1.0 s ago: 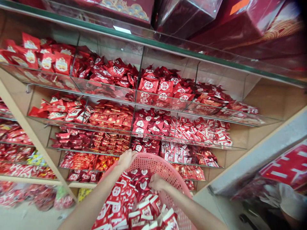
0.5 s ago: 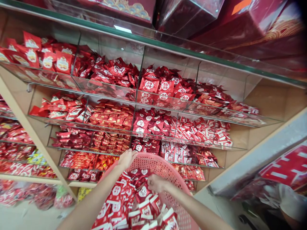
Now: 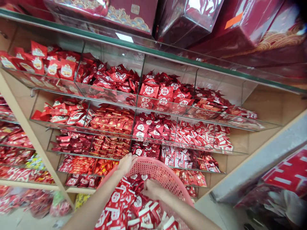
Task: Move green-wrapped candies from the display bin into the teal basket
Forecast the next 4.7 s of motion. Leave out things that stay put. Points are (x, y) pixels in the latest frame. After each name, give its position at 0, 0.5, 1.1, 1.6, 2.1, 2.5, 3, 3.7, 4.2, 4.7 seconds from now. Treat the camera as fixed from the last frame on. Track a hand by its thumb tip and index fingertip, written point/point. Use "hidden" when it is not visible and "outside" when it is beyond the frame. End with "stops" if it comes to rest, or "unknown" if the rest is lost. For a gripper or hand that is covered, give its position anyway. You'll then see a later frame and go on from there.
dark red candy packet with white emblem: (149, 159) (149, 129) (151, 133) hidden hidden hidden hidden hidden hidden hidden
red candy packet with white emblem: hidden hidden (155, 130) (149, 172) (134, 179) hidden hidden hidden hidden hidden
dark red candy packet with white emblem: hidden hidden hidden hidden hidden hidden (140, 182) (145, 172) (141, 160) (164, 128)

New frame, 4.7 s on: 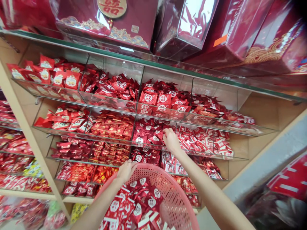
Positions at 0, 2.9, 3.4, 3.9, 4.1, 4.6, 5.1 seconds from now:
dark red candy packet with white emblem: hidden (158, 189) (158, 187) (158, 184) (162, 144) (162, 141) (161, 137)
right hand: (165, 134)/(162, 132) (158, 192)/(155, 184) unknown

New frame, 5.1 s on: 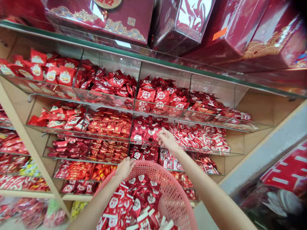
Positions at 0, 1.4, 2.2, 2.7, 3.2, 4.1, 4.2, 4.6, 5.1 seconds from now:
pink plastic basket of candies: (144, 204) (143, 212) (144, 211) (144, 205) (145, 203) (144, 209) (145, 209) (144, 207) (145, 203)
dark red candy packet with white emblem: hidden hidden (144, 188) (147, 163) (145, 136) hidden hidden hidden hidden
dark red candy packet with white emblem: hidden hidden hidden hidden hidden (147, 186) (146, 187) (143, 183) (147, 130)
right hand: (157, 134)/(159, 136) (158, 193)/(159, 194) (142, 190)/(142, 191) (147, 163)/(147, 167) (144, 135)/(144, 137) (150, 184)/(148, 185) (149, 189)/(147, 191) (143, 188)/(140, 189) (148, 134)/(145, 129)

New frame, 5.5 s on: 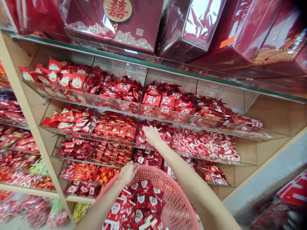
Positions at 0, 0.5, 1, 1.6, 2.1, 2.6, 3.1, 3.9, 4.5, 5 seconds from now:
pink plastic basket of candies: (147, 208) (148, 209) (147, 214) (146, 216) (146, 217) (146, 212) (146, 208) (147, 206) (146, 207) (147, 213)
dark red candy packet with white emblem: hidden (153, 136) (147, 166) (146, 181) (139, 180) (141, 172) (167, 136) hidden hidden hidden
right hand: (148, 136)/(142, 131) (151, 137)/(156, 127) (150, 162)/(147, 166) (143, 185)/(145, 178) (135, 183)/(138, 179) (138, 178)/(143, 181) (167, 134)/(169, 135) (155, 136)/(153, 139) (159, 142)/(151, 135) (156, 146)/(156, 133)

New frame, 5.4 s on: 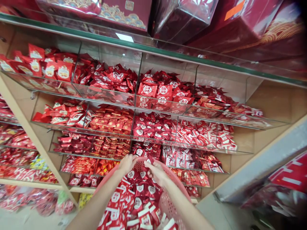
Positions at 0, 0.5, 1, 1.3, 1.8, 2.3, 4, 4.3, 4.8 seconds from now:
pink plastic basket of candies: (145, 202) (145, 201) (145, 200) (145, 197) (146, 195) (146, 195) (144, 203) stops
dark red candy packet with white emblem: (148, 162) (144, 172) (144, 172) hidden hidden hidden hidden hidden hidden
dark red candy packet with white emblem: hidden hidden hidden (147, 175) (153, 133) (150, 133) hidden hidden hidden
right hand: (144, 161)/(146, 165) (146, 168)/(149, 172) (145, 170)/(150, 173) (144, 170)/(149, 171) (151, 128)/(151, 135) (150, 128)/(153, 131) (153, 187)/(152, 177) (156, 185)/(154, 176) (156, 187)/(150, 177)

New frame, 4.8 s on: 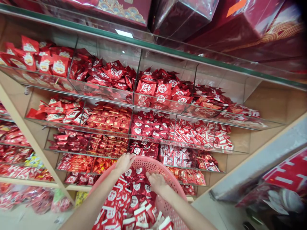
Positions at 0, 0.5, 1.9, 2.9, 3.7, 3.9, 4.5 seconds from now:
pink plastic basket of candies: (141, 201) (140, 199) (141, 202) (141, 206) (141, 204) (141, 201) (139, 194)
dark red candy packet with white emblem: (149, 178) (149, 171) (140, 159) hidden hidden hidden hidden
right hand: (153, 186)/(147, 176) (152, 177)/(148, 169) (144, 159)/(142, 156) (148, 188)/(141, 190) (139, 188)/(138, 185) (141, 187)/(137, 186) (138, 175)/(138, 173)

